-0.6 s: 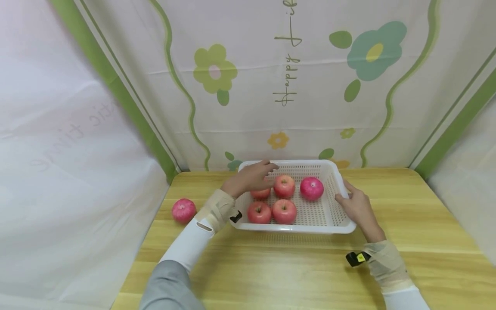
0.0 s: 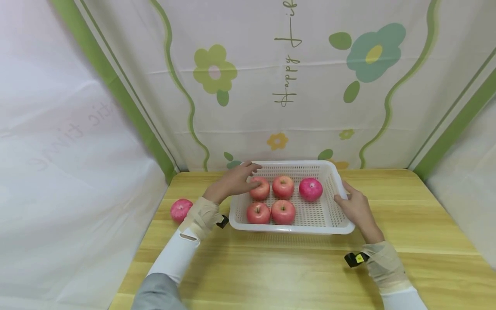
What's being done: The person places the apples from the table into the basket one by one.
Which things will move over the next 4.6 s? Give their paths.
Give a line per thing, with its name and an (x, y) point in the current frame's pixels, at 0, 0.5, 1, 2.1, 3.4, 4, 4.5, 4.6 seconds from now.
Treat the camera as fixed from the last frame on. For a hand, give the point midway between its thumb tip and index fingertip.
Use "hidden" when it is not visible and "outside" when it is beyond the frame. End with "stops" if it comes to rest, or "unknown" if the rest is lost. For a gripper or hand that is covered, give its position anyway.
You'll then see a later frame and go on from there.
left hand: (260, 176) (246, 178) (231, 183) (206, 193) (188, 210) stops

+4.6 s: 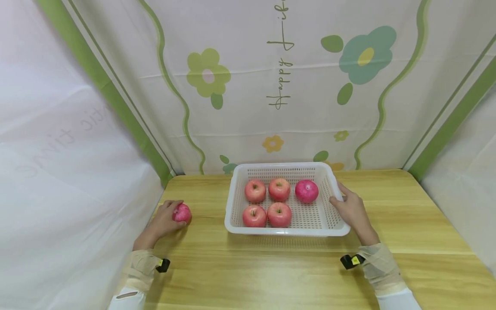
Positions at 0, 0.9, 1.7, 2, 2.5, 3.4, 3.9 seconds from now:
bright pink apple: (181, 214) (182, 213) (182, 208) (183, 206) (183, 202) (188, 197) (191, 193)
left hand: (182, 214) (183, 213) (184, 207) (185, 206) (186, 202) (190, 196) (193, 192)

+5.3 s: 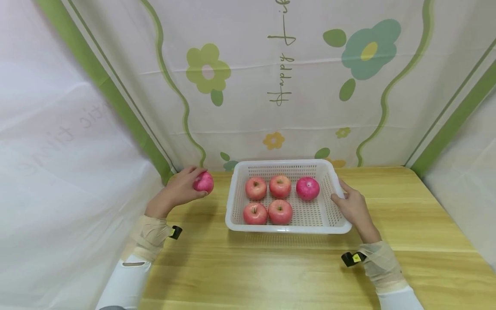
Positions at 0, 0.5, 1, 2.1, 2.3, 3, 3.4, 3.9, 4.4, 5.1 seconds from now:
bright pink apple: (203, 183) (209, 181) (215, 179) (232, 181) (234, 180) (245, 179) (253, 179) (259, 182) (268, 186) (280, 190)
left hand: (205, 182) (213, 180) (219, 180) (235, 180) (238, 180) (248, 179) (257, 179) (264, 183) (273, 188) (285, 192)

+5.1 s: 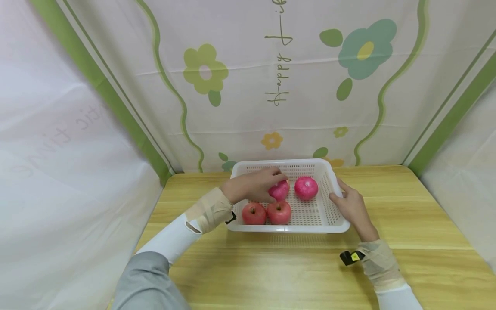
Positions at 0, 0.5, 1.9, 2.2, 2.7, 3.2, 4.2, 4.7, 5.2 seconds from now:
bright pink apple: (278, 190) (286, 193) (303, 199) (306, 200) (308, 203) (311, 206) (313, 213) stops
left hand: (283, 192) (290, 196) (307, 203) (312, 204) (314, 206) (318, 209) (317, 216) stops

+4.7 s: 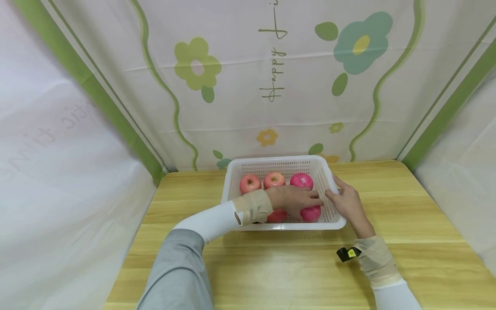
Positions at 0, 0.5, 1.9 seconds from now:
left hand: (316, 215) (317, 212) (276, 194)

